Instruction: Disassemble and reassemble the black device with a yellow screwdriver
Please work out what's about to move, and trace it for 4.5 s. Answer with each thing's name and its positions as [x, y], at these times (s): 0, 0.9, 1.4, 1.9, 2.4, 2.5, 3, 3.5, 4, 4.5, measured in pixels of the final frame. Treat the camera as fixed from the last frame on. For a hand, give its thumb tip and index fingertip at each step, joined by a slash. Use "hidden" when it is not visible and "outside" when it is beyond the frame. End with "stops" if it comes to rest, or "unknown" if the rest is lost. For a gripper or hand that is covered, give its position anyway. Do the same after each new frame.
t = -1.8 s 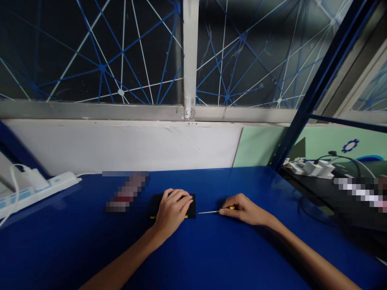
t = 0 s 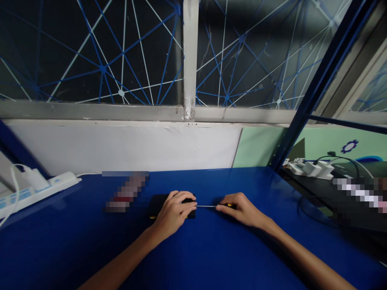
black rectangular device: [172, 206] [173, 206] [173, 206] [173, 206] [173, 207] [173, 207] [175, 209] [176, 210] [178, 213] [179, 214]
left hand: [195, 206]/[199, 208] [193, 206]/[198, 208] [198, 214]/[198, 192] [197, 217]/[198, 192] [197, 219]/[198, 194] [197, 220]/[198, 195] [200, 227]/[201, 199] [201, 228]/[201, 200] [206, 233]/[204, 202] [200, 239]/[202, 202]
right hand: [218, 208]/[221, 215] [218, 208]/[221, 214] [220, 202]/[224, 212] [220, 200]/[227, 210] [219, 201]/[226, 211] [219, 202]/[226, 211] [223, 210]/[225, 205] stops

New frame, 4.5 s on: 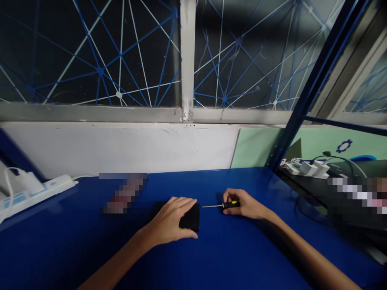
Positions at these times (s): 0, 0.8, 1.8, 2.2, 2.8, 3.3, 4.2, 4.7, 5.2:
right hand: [224, 213]/[226, 205] [224, 204]/[229, 211] [224, 211]/[227, 208] [224, 212]/[226, 205] [223, 213]/[225, 209] [222, 204]/[227, 215] [220, 210]/[226, 210] [221, 214]/[228, 209] [223, 211]/[227, 210]

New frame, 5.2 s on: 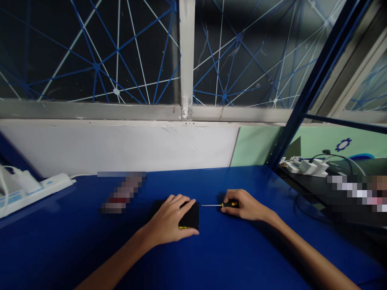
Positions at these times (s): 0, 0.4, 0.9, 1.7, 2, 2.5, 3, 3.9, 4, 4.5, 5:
yellow and black screwdriver: [222, 205] [222, 207] [222, 207] [222, 206] [222, 204] [222, 205] [222, 206] [226, 202] [228, 199] [226, 209] [225, 218]
left hand: [199, 234]/[200, 203] [199, 234]/[199, 203] [199, 234]/[199, 203] [199, 234]/[199, 203] [199, 234]/[199, 203] [199, 234]/[199, 203] [199, 234]/[200, 203] [211, 232]/[211, 209] [211, 228]/[212, 206] [193, 232]/[195, 203] [192, 230]/[197, 202]
right hand: [222, 210]/[226, 208] [221, 213]/[224, 207] [223, 213]/[229, 208] [222, 213]/[226, 205] [222, 207]/[224, 207] [223, 211]/[226, 205] [223, 212]/[226, 205] [227, 208]/[231, 201] [230, 205]/[233, 199] [226, 216]/[232, 218] [224, 224]/[234, 227]

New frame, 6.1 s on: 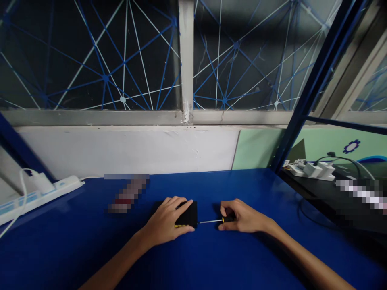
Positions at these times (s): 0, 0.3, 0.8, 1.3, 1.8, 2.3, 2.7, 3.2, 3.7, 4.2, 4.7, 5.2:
right hand: [220, 230]/[226, 220] [222, 217]/[224, 217] [223, 229]/[224, 219] [225, 216]/[226, 221] [224, 226]/[225, 218] [220, 219]/[228, 222] [219, 224]/[223, 218] [221, 225]/[227, 219] [220, 215]/[223, 217] [221, 224]/[225, 215] [220, 220]/[227, 220] [221, 225]/[224, 220]

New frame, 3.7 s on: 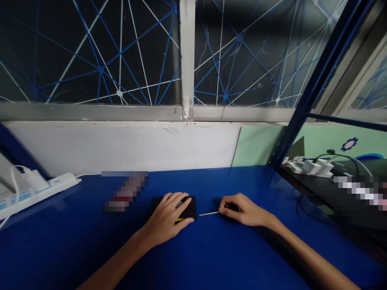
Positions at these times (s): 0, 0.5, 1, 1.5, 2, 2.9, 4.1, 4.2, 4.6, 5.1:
yellow and black screwdriver: [221, 212] [221, 212] [221, 212] [221, 213] [221, 213] [221, 212] [223, 207] [224, 207] [223, 208] [228, 199]
left hand: [191, 219]/[194, 201] [191, 218]/[194, 201] [191, 218]/[195, 200] [192, 218]/[195, 200] [191, 218]/[195, 200] [191, 218]/[195, 202] [199, 229]/[206, 213] [199, 229]/[207, 213] [200, 229]/[208, 214] [201, 230]/[209, 207]
right hand: [221, 212]/[223, 215] [222, 221]/[226, 212] [221, 218]/[227, 217] [221, 222]/[225, 217] [222, 222]/[228, 216] [225, 219]/[226, 212] [231, 212]/[229, 211] [231, 212]/[229, 211] [230, 213]/[228, 212] [234, 205]/[232, 205]

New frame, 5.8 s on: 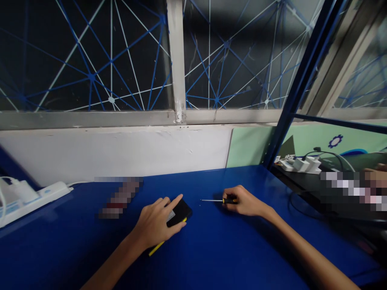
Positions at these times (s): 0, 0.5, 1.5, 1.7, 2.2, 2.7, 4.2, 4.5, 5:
yellow and black screwdriver: [222, 201] [222, 202] [219, 210] [218, 211] [217, 211] [217, 210] stops
left hand: [183, 220]/[183, 196] [158, 215]/[185, 206] [162, 235]/[172, 205] [163, 235]/[172, 205] [171, 241]/[175, 207] [184, 243]/[187, 210] [185, 246]/[188, 210] [197, 247]/[195, 210] [198, 242]/[195, 209]
right hand: [228, 206]/[227, 206] [227, 207]/[226, 207] [215, 213]/[229, 216] [213, 214]/[227, 218] [215, 213]/[226, 218] [215, 209]/[222, 215] [213, 212]/[217, 207] [215, 217]/[220, 210] [213, 203]/[221, 211]

